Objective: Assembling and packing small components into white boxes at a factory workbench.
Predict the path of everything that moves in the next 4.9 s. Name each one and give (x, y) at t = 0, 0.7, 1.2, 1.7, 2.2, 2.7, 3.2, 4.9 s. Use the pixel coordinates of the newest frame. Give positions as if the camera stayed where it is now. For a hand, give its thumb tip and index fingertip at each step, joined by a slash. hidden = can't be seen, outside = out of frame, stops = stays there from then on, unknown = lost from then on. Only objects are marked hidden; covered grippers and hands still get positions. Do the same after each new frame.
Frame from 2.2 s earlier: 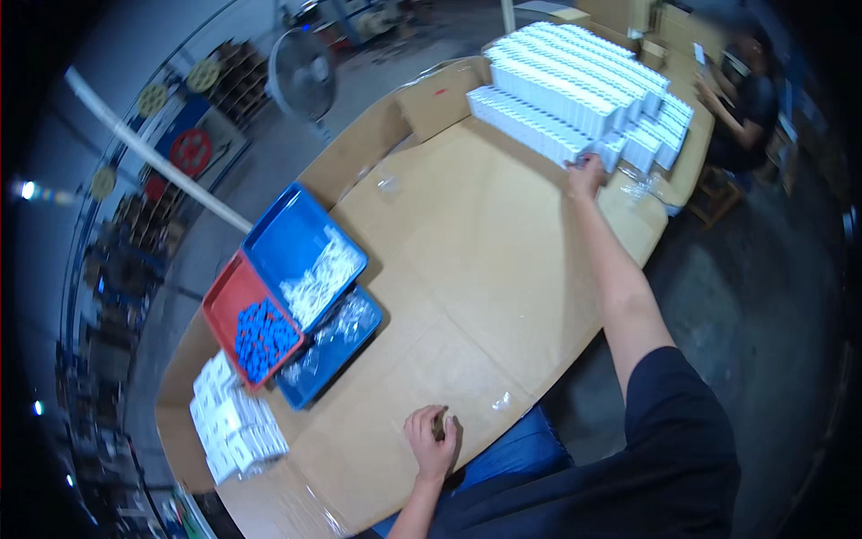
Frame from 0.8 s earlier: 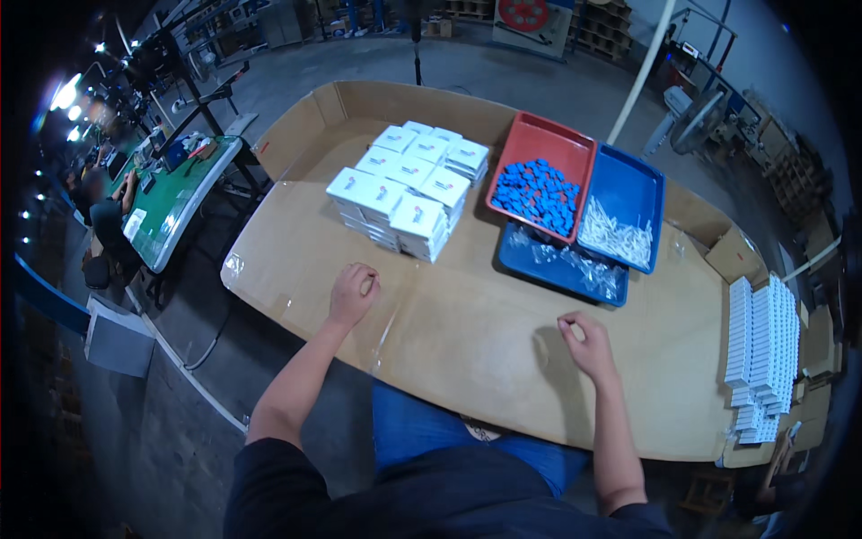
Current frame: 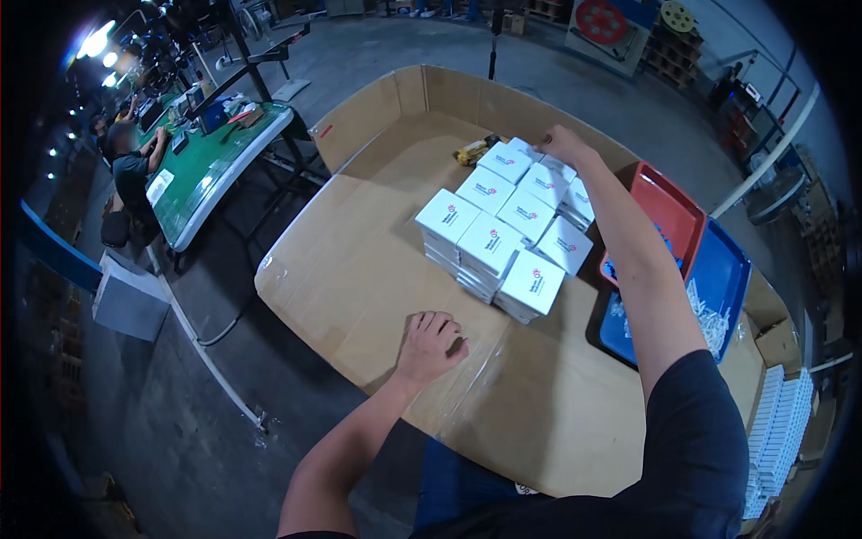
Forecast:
small white box with logo: (525, 148) (522, 143) (636, 155) (646, 450) (611, 495) (606, 477) (593, 475) (590, 479)
left hand: (461, 344)/(453, 335) (462, 343)/(453, 335) (457, 340)/(451, 331) (493, 370)/(490, 357) (599, 472)/(604, 478) (584, 460)/(591, 438) (580, 455)/(590, 456) (575, 464)/(575, 438)
right hand: (532, 149)/(539, 144) (523, 147)/(533, 145) (622, 149)/(638, 136) (633, 434)/(652, 406) (597, 494)/(629, 446) (596, 476)/(614, 445) (568, 490)/(595, 452) (569, 493)/(593, 463)

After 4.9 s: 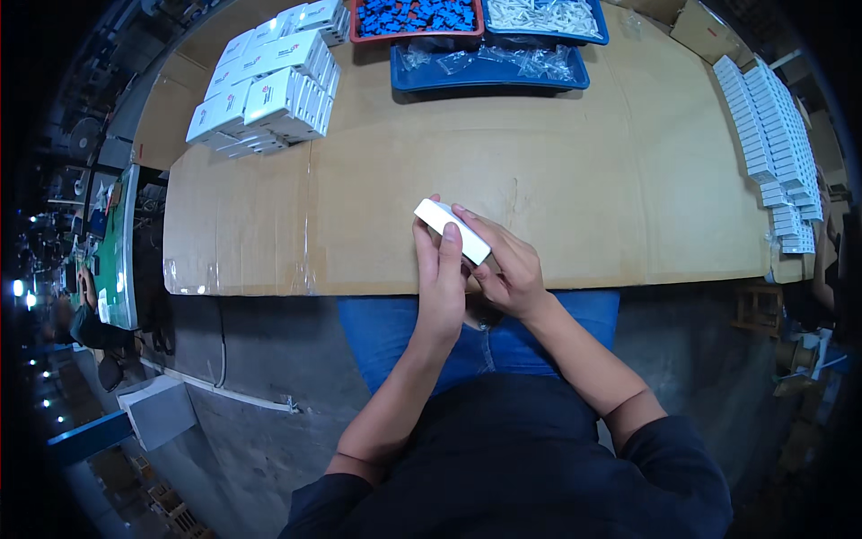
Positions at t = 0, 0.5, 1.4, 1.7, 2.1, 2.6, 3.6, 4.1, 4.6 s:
small white box with logo: (453, 232) (464, 247) (473, 246) (479, 243) (465, 241) (438, 225) (444, 241) (445, 246) (439, 261)
left hand: (438, 228)/(436, 201) (459, 239)/(466, 210) (455, 230)/(488, 228) (460, 230)/(491, 228) (442, 229)/(473, 221) (440, 227)/(422, 192) (471, 263)/(424, 203) (450, 272)/(427, 209) (425, 283)/(423, 216)
right hand: (462, 272)/(466, 214) (464, 293)/(465, 211) (475, 286)/(469, 215) (482, 284)/(474, 216) (488, 268)/(465, 207) (455, 263)/(448, 221) (459, 253)/(452, 226) (450, 263)/(445, 230) (453, 270)/(441, 231)

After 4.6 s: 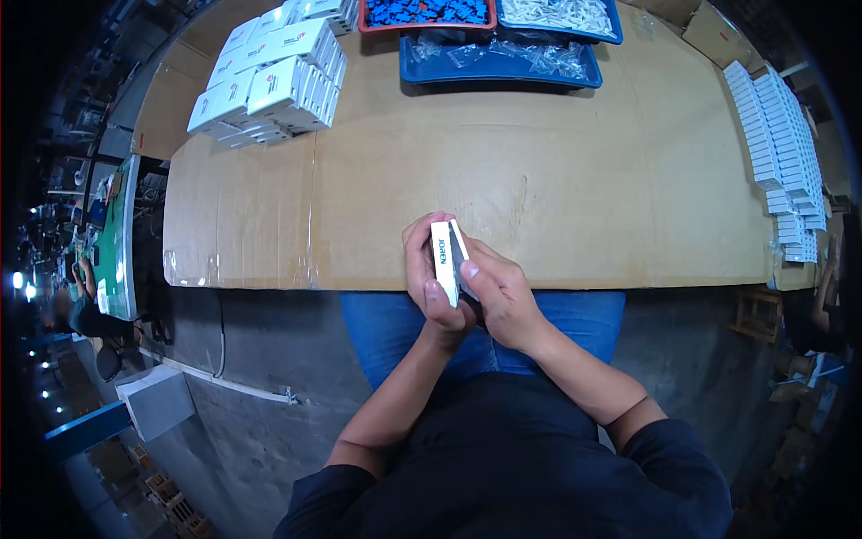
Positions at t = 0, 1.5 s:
small white box with logo: (448, 260) (465, 229)
left hand: (435, 283)/(432, 213) (461, 230)/(469, 210)
right hand: (462, 269)/(451, 228) (508, 232)/(481, 199)

